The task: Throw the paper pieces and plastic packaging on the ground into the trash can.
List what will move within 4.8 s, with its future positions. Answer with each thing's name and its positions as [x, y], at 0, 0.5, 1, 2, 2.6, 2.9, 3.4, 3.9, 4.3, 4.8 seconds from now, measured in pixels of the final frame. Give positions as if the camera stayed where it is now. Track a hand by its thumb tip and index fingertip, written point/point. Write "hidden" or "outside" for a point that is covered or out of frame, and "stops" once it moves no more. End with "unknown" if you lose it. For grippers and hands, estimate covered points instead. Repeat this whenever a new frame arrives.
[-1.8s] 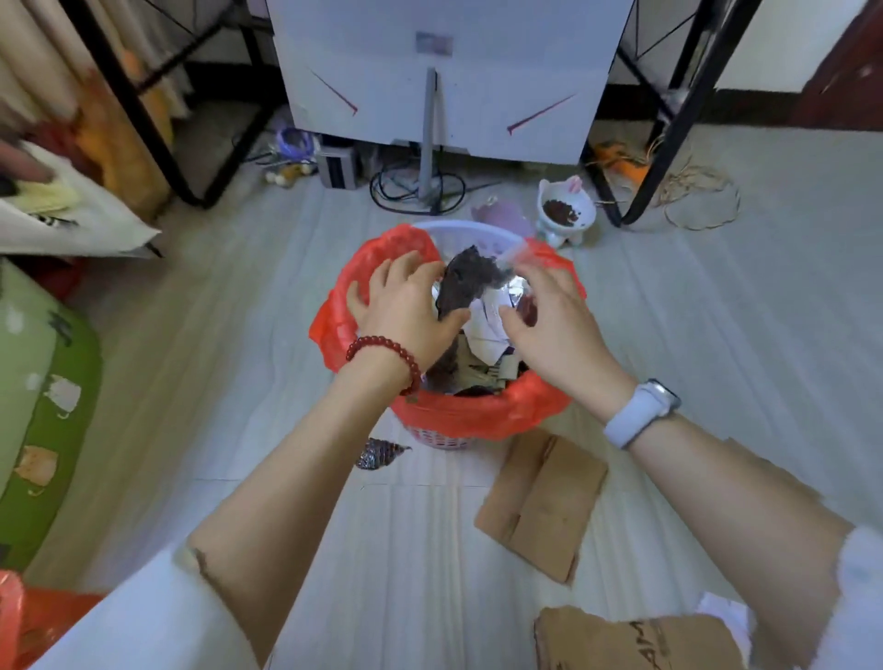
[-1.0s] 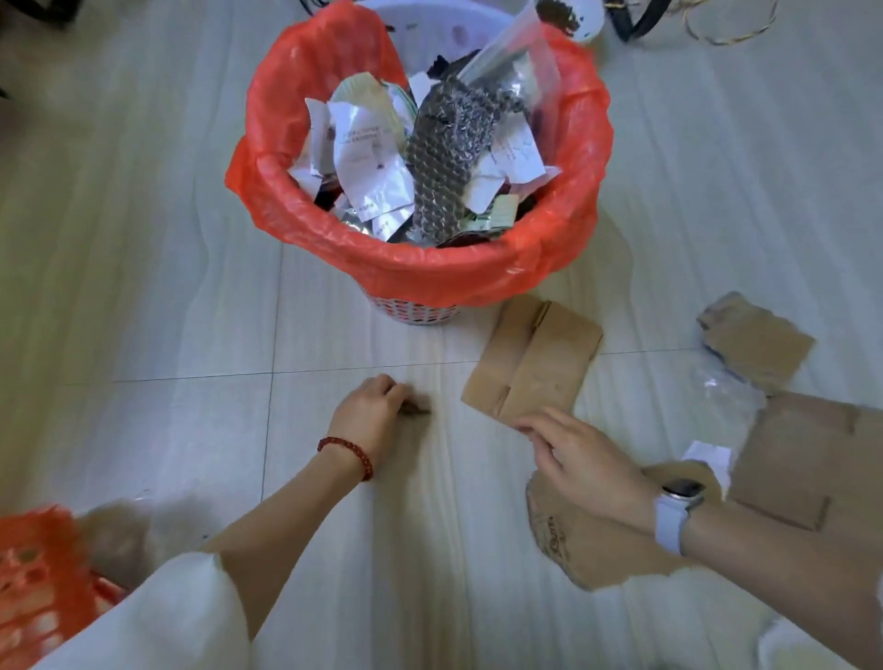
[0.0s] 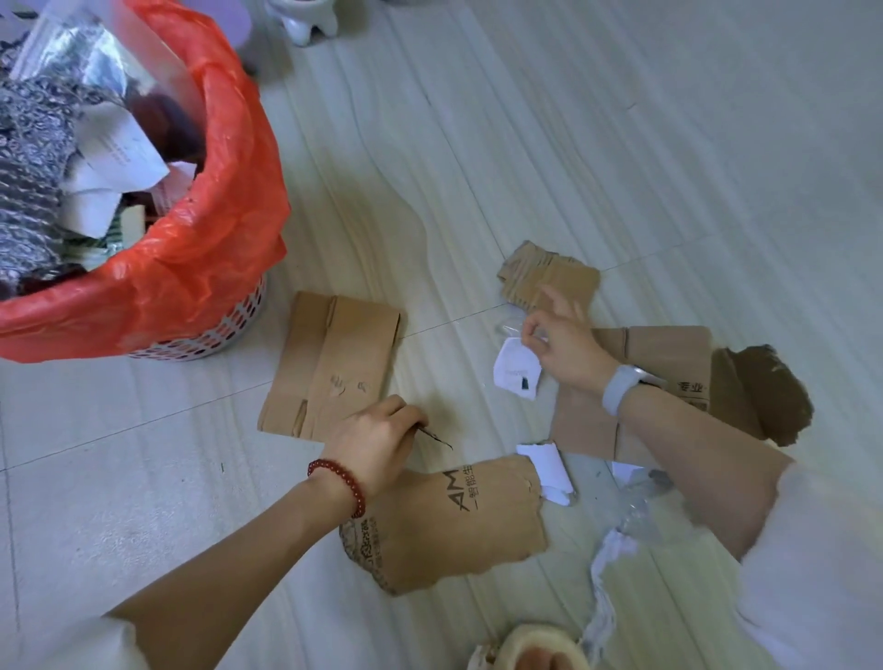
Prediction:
small black bubble wrap scrap: [430, 435] [548, 460] [545, 446] hidden hidden hidden hidden hidden hidden hidden
white paper piece with dark picture: [517, 369] [544, 356] [547, 339] outside outside outside outside hidden hidden hidden
small white paper piece: [549, 471] [555, 476] [544, 440] hidden hidden hidden hidden hidden hidden hidden
small clear plastic wrapper: [513, 332] [577, 300] [591, 281] outside [168, 132] [168, 132] hidden hidden hidden hidden
long white paper strip: [604, 587] [604, 587] [604, 587] [604, 587] [604, 587] [604, 587] [604, 587] [604, 587] [604, 587] [664, 667]
left hand: [413, 421]/[421, 425] [533, 446]/[533, 436] [521, 430]/[530, 427] outside [132, 280]/[53, 175] [110, 236]/[75, 176] [317, 147]/[330, 103] [586, 535]/[598, 489] outside/[527, 615] outside
right hand: [531, 341]/[526, 341] [573, 322]/[574, 312] [579, 305]/[575, 291] outside [120, 228]/[110, 174] [61, 181]/[73, 158] [401, 144]/[370, 158] [711, 540]/[681, 528] outside/[590, 578] outside

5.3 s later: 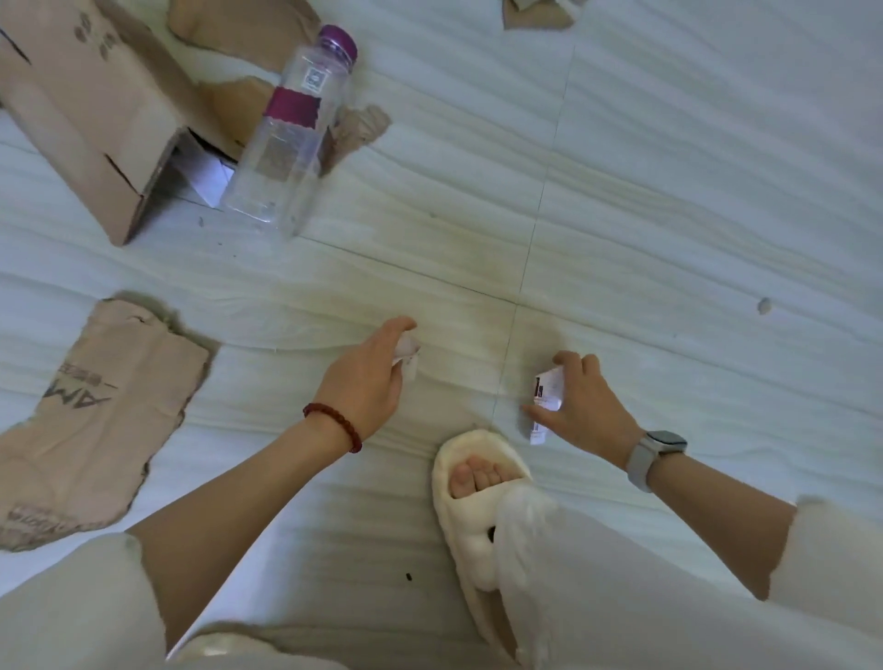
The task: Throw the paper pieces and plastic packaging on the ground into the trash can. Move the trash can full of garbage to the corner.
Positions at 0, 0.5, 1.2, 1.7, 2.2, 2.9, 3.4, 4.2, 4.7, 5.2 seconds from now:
white paper piece with yellow marks: [406, 351] [300, 315] hidden hidden hidden hidden hidden hidden hidden hidden
long white paper strip: [403, 293] [437, 279] hidden hidden hidden hidden hidden hidden hidden hidden
white printed paper scrap: [546, 401] [441, 332] hidden hidden hidden hidden hidden hidden hidden hidden
white paper piece with small label: [203, 170] [203, 170] [203, 170] [203, 170] [203, 170] [203, 170] [170, 143] outside hidden hidden
clear plastic bottle with purple cap: [287, 131] [287, 131] [287, 131] [287, 131] [287, 131] [430, 87] [440, 125] stops
large folded cardboard piece: [97, 104] [97, 104] [97, 104] [97, 104] [97, 104] outside outside stops
left hand: [400, 355]/[411, 317] [286, 298]/[299, 291] unknown
right hand: [525, 407]/[552, 361] [433, 278]/[415, 263] unknown

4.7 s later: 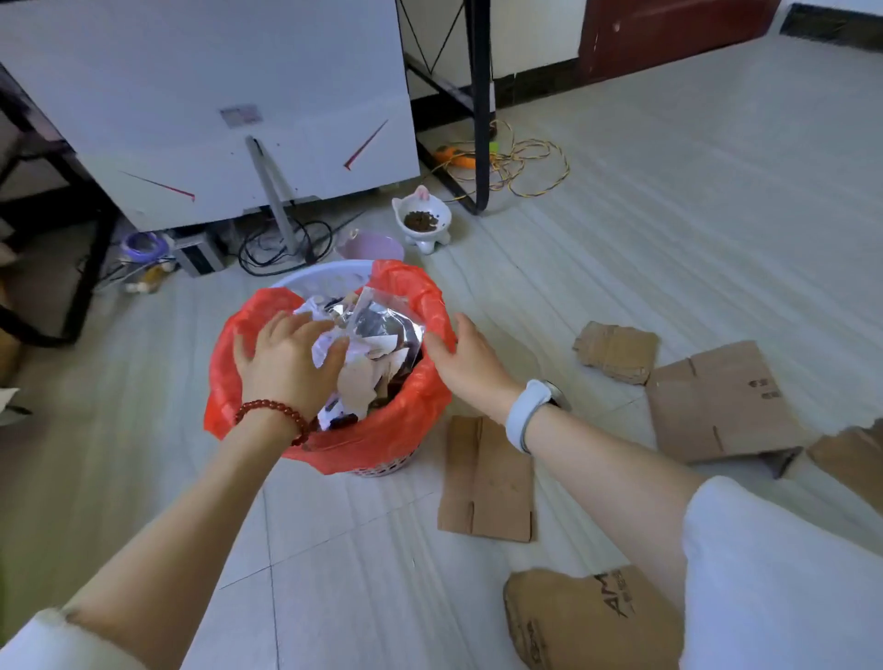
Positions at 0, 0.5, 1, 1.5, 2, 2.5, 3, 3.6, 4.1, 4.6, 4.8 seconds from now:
white mesh trash basket with red bag: [335, 370] [403, 362] outside hidden hidden hidden outside outside outside outside outside
white paper piece with small label: [328, 345] [368, 337] hidden hidden hidden hidden hidden hidden hidden hidden hidden
left hand: [340, 336]/[330, 324] [282, 314]/[280, 308] outside unknown
right hand: [422, 330]/[443, 317] [513, 348]/[524, 326] outside unknown

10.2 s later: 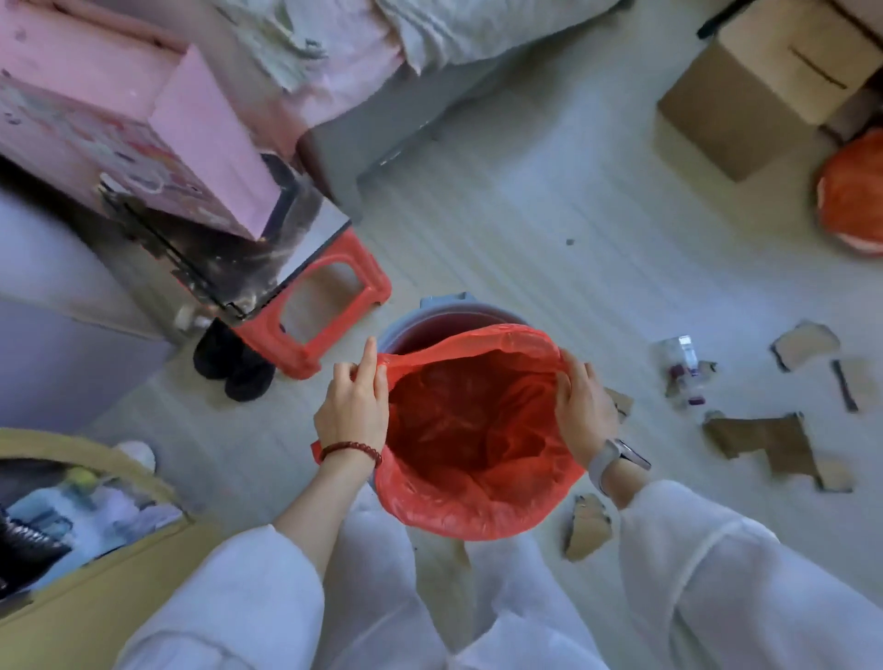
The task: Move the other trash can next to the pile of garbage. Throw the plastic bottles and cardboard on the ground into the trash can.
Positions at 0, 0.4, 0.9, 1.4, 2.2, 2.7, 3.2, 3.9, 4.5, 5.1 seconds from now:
blue trash can with red bag: [472, 421] [686, 413] [829, 247] outside [815, 237] stops
clear plastic bottle with purple cap: [683, 370] [683, 370] [683, 370] [683, 370] [683, 370] [683, 370] [683, 370] [677, 385] [860, 354] [843, 222]
crumpled cardboard scrap: [620, 402] [620, 402] [620, 402] [620, 402] [620, 402] [620, 402] [620, 402] [620, 410] [827, 386] [841, 232]
left hand: [382, 374]/[371, 344] [672, 309]/[664, 286] [875, 127]/[873, 119] outside [849, 193]/[860, 186] [879, 211]/outside [775, 299]/[773, 306] [673, 374]/[700, 389] [854, 352]/outside [864, 224]/outside
right hand: [558, 370]/[554, 345] [825, 417]/[820, 401] outside outside [862, 261]/[881, 267] [867, 268]/[862, 280] [743, 355]/[737, 359] [627, 397]/[634, 416] [825, 382]/[825, 384] [872, 230]/outside

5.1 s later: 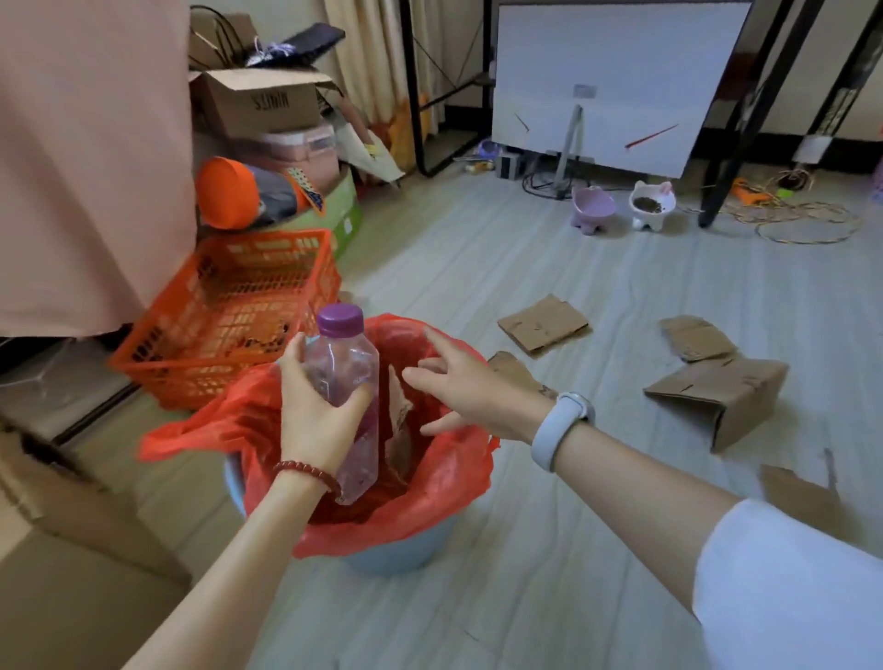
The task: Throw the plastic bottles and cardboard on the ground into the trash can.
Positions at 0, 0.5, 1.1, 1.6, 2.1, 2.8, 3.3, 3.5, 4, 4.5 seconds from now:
clear plastic bottle with purple cap: [342, 401] [404, 439] stops
large folded cardboard piece: [722, 394] [722, 394] [722, 394] [722, 394] [722, 394] [722, 394] [722, 382] [721, 386] [621, 293] [465, 232]
torn cardboard with AM print: [513, 370] [513, 370] [513, 370] [513, 370] [513, 370] [513, 370] [513, 370] [531, 384] [552, 329] [355, 304]
flat tapered cardboard scrap: [747, 609] [747, 609] [785, 635] [732, 516] [409, 333] [372, 450] stops
bent torn cardboard piece: [803, 497] [803, 497] [800, 505] [805, 437] [548, 279] [392, 436] stops
left hand: [376, 381]/[311, 328] [676, 439]/[662, 396] [745, 617]/[711, 554] [695, 483]/[688, 474] [365, 308]/[358, 291] [506, 339]/[503, 322] [586, 434]/[559, 406] [573, 425]/[558, 414] [530, 340]/[537, 325] [303, 247]/[294, 243]
right hand: [402, 369]/[414, 324] [756, 411]/[738, 399] [823, 521]/[833, 500] [851, 466]/[864, 488] [589, 289]/[609, 311] [575, 337]/[558, 335] [705, 396]/[691, 380] [697, 387]/[682, 374] [662, 299]/[648, 285] [517, 214]/[506, 230]

